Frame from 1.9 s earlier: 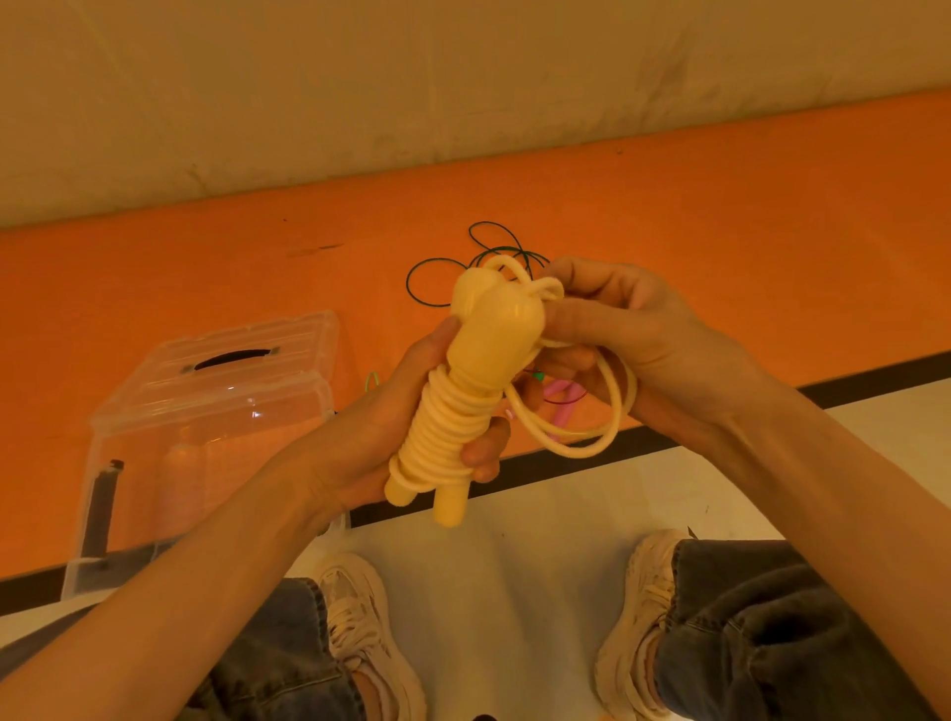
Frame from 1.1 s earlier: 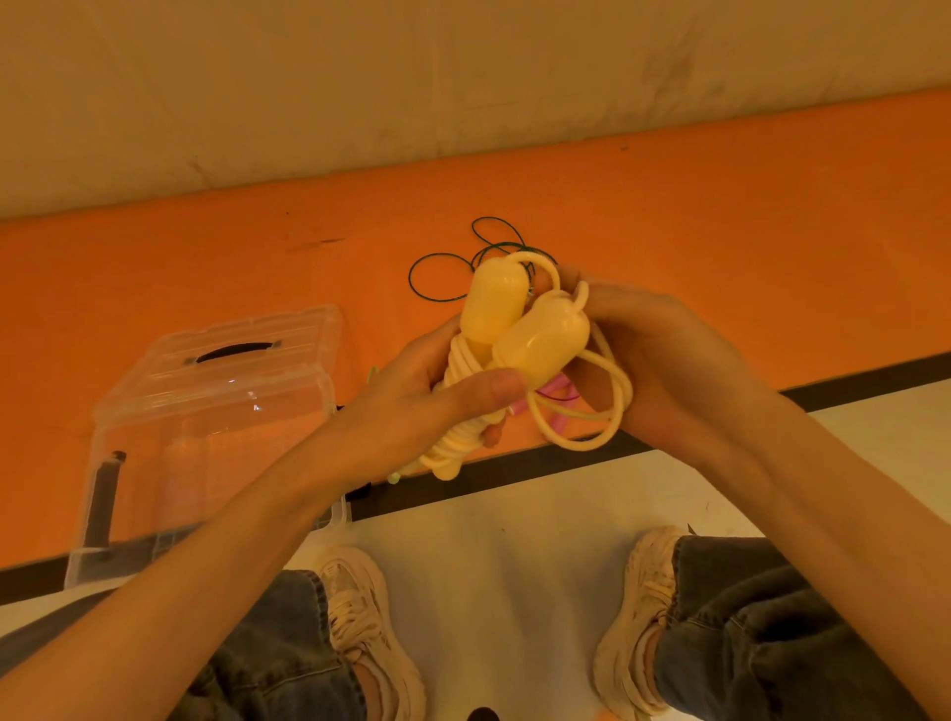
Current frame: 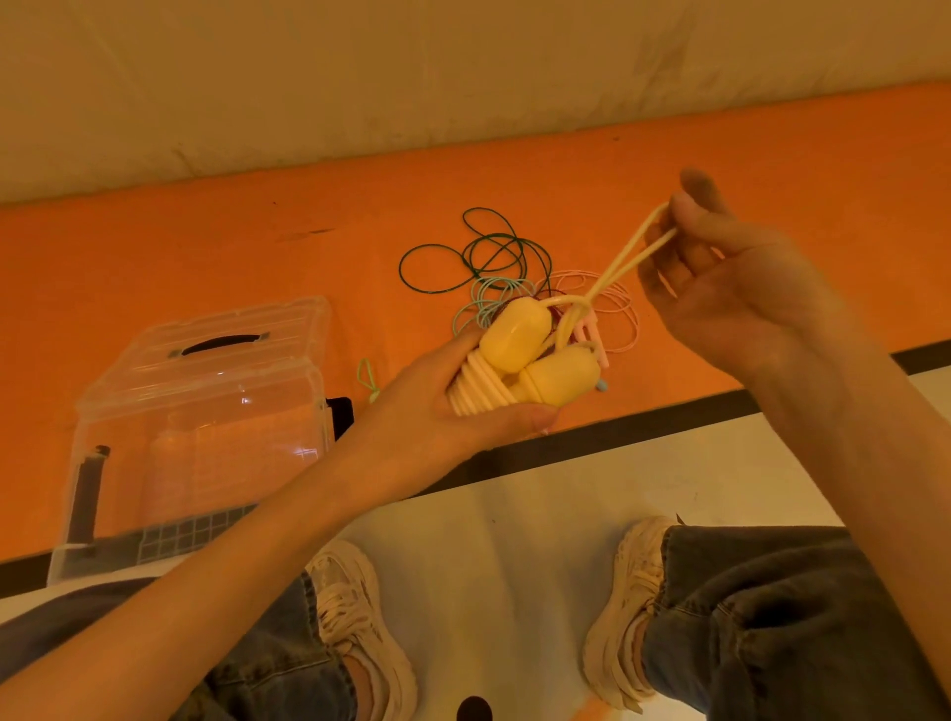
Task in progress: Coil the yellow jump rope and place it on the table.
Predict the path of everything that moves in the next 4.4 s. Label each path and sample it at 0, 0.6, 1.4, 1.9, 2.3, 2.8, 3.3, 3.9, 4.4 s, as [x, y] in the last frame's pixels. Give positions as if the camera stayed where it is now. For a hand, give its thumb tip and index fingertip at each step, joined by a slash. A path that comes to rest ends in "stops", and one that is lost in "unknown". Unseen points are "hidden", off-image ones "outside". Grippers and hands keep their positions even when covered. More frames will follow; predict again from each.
yellow jump rope: [513, 369] [496, 382] [506, 392] [511, 379] [471, 374] [466, 431] [429, 406] [408, 399] [411, 406]
left hand: [555, 414]/[545, 334] [547, 431]/[519, 355] [542, 440]/[521, 356] [558, 422]/[527, 362] [516, 415]/[484, 367] [508, 465]/[464, 406] [447, 451]/[423, 417] [428, 450]/[404, 420] [426, 456]/[404, 423]
right hand: [673, 199]/[684, 171] [552, 300]/[527, 301] [548, 278]/[546, 295] [628, 219]/[618, 234] [522, 326]/[520, 313] [478, 434]/[475, 426] [438, 415]/[450, 414] [420, 406]/[424, 404] [424, 416]/[427, 418]

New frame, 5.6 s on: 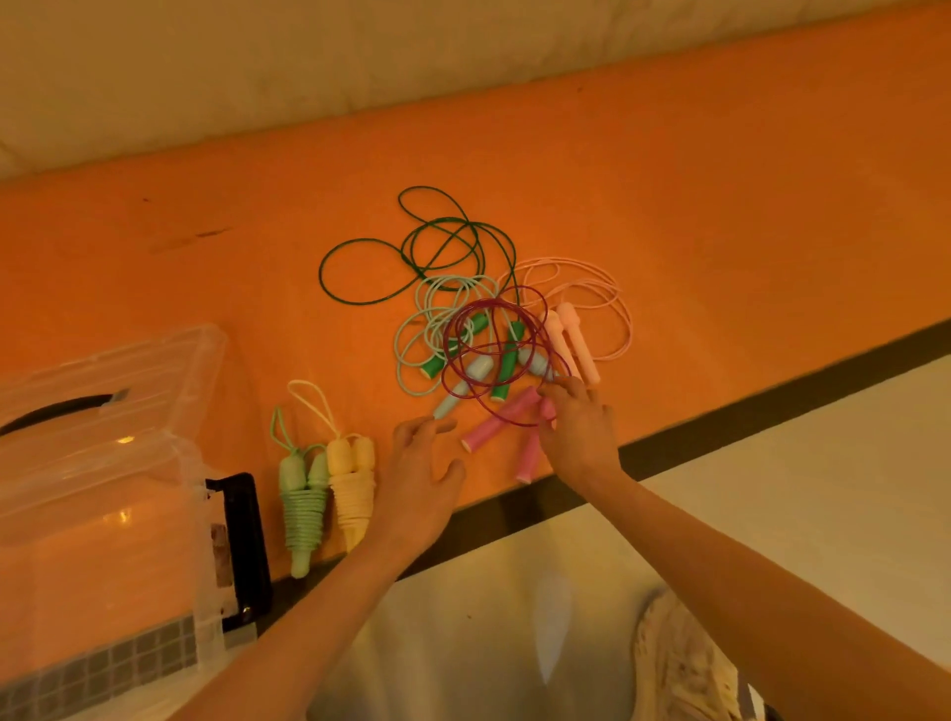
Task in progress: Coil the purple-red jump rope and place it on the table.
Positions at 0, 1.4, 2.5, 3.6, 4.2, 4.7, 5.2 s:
purple-red jump rope with pink handles: [513, 398] [540, 338] [531, 403] [454, 531] [377, 532] [463, 552] [462, 554]
left hand: [457, 462]/[458, 420] [487, 406]/[442, 329] [587, 370]/[575, 426] outside/[544, 698] outside/[447, 698] outside/[584, 692] [593, 687]/[605, 617]
right hand: [546, 412]/[539, 385] [622, 134]/[626, 175] [567, 483]/[554, 430] [854, 314]/[877, 308] [832, 408]/[810, 432] outside [918, 453]/[820, 346]

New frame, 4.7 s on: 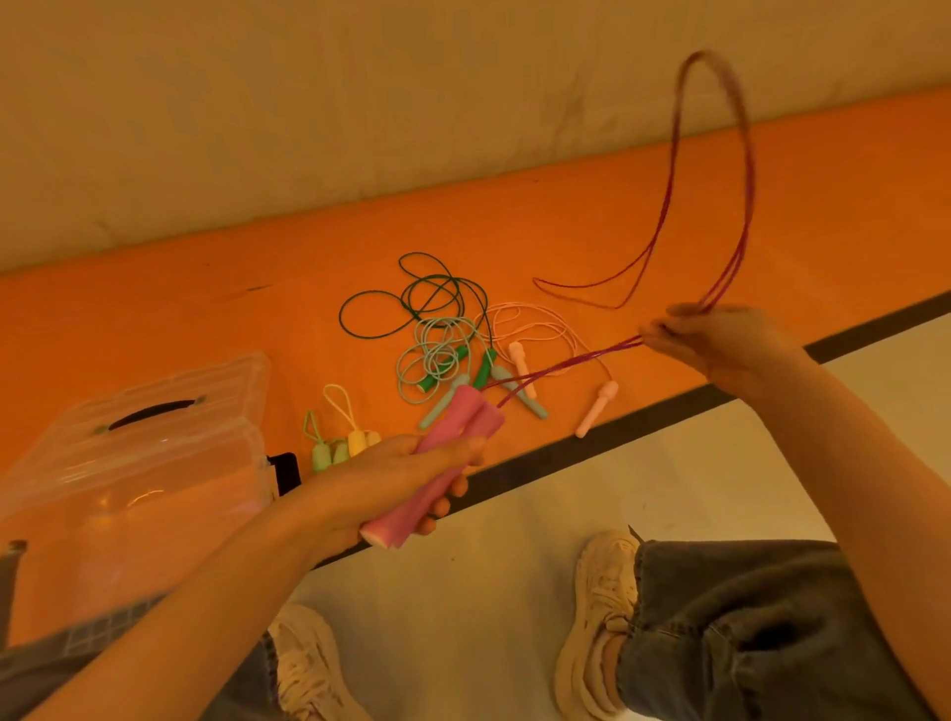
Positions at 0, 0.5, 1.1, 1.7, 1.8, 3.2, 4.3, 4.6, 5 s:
purple-red jump rope with pink handles: [443, 453] [441, 438] [447, 453] [455, 414] [454, 407] [493, 394] [466, 369] [457, 361] [464, 361]
left hand: [488, 438]/[488, 459] [468, 390]/[493, 421] [502, 469]/[490, 444] [462, 443]/[444, 399] [483, 434]/[444, 394] [529, 443]/[516, 348] [501, 406]/[466, 332] [495, 394]/[454, 327] [488, 397]/[442, 342]
right hand: [670, 316]/[665, 304] [583, 344]/[558, 314] [513, 403]/[482, 379] [504, 383]/[477, 362] [510, 368]/[493, 354] [608, 348]/[572, 335] [538, 319]/[513, 329] [517, 317]/[490, 343] [511, 303]/[485, 330]

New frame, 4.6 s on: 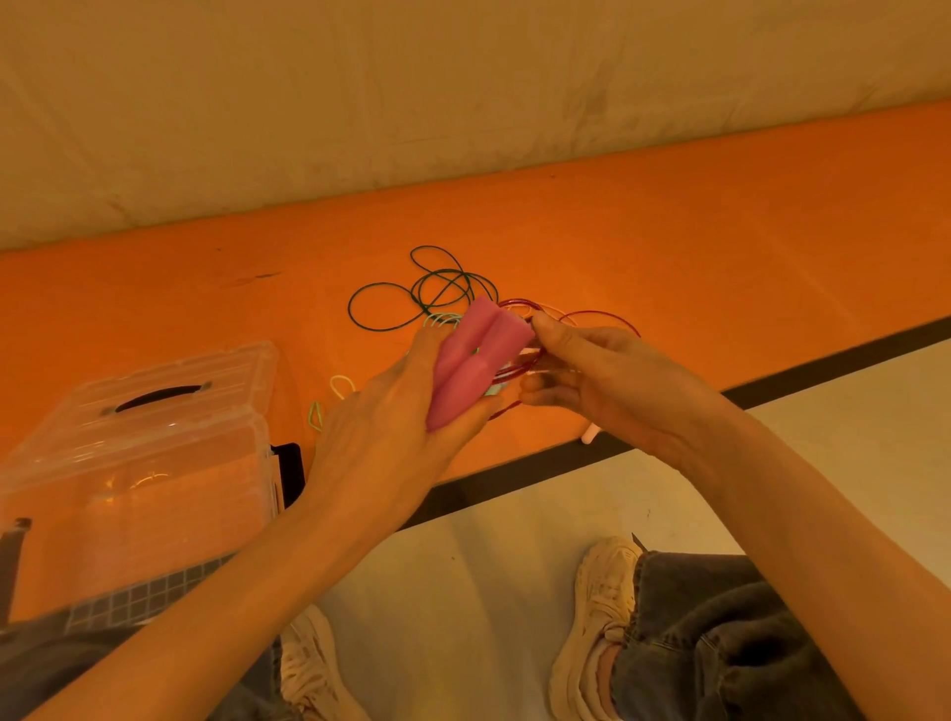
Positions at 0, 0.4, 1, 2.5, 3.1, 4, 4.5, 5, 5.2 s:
purple-red jump rope with pink handles: [470, 366] [476, 366] [491, 388] [493, 359] [432, 259] [472, 378] [458, 424] [502, 476] [513, 484]
left hand: [508, 403]/[467, 330] [500, 404]/[454, 344] [520, 415]/[484, 341] [497, 405]/[486, 324] [439, 288]/[438, 296] [490, 423]/[474, 340] [463, 450]/[442, 380] [509, 516]/[484, 390] [516, 534]/[493, 368]
right hand: [534, 323]/[504, 348] [529, 309]/[499, 334] [502, 321]/[495, 341] [532, 289]/[520, 289] [470, 479]/[445, 445] [561, 364]/[531, 357] [560, 394]/[534, 370] [522, 319]/[526, 311] [518, 325]/[519, 320]

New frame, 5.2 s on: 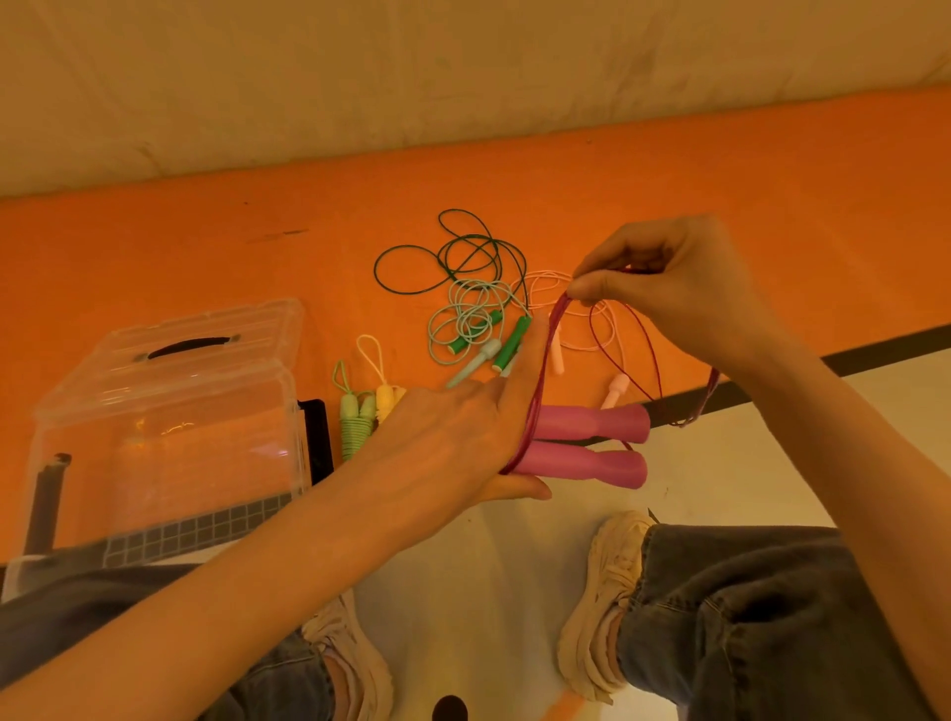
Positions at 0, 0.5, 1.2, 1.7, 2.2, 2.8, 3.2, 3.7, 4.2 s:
purple-red jump rope with pink handles: [556, 444] [573, 482] [583, 451] [583, 423] [606, 393] [409, 239] [414, 252] [436, 308] [463, 350]
left hand: [557, 493]/[541, 326] [511, 523]/[521, 446] [519, 487]/[537, 406] [532, 447]/[547, 373] [556, 434]/[562, 344] [453, 277]/[409, 251] [443, 295]/[387, 272] [473, 351]/[416, 300] [501, 424]/[440, 336]
right hand: [570, 283]/[571, 278] [534, 307]/[539, 298] [579, 277]/[576, 277] [596, 268]/[593, 274] [579, 283]/[581, 280] [562, 384]/[555, 384] [566, 400]/[560, 403] [579, 424]/[551, 425] [604, 381]/[571, 388]

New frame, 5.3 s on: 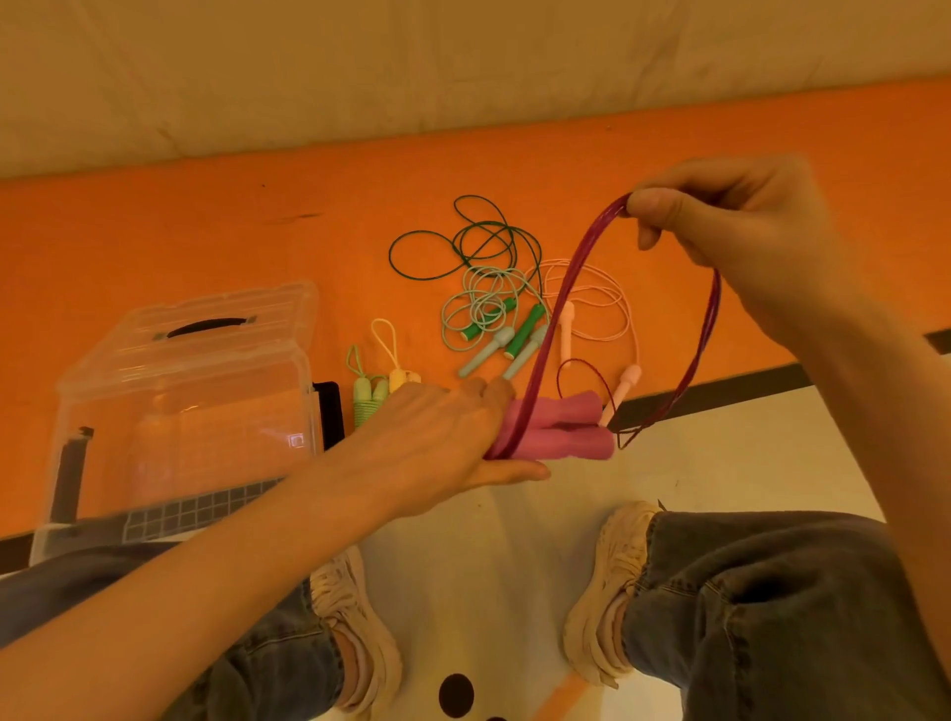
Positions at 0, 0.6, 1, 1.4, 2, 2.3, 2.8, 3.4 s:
purple-red jump rope with pink handles: [535, 428] [600, 449] [612, 439] [603, 438] [547, 308] [470, 241] [417, 219] [462, 297]
left hand: [553, 473]/[511, 394] [594, 472]/[611, 324] [606, 493]/[603, 384] [559, 473]/[575, 390] [533, 361]/[512, 287] [504, 290]/[467, 258] [458, 254]/[414, 234] [509, 378]/[433, 290]
right hand: [633, 195]/[619, 193] [605, 216]/[596, 231] [597, 232]/[589, 242] [640, 235]/[623, 227] [625, 267]/[620, 273] [582, 306]/[588, 318] [590, 396]/[572, 404] [599, 375]/[573, 390]

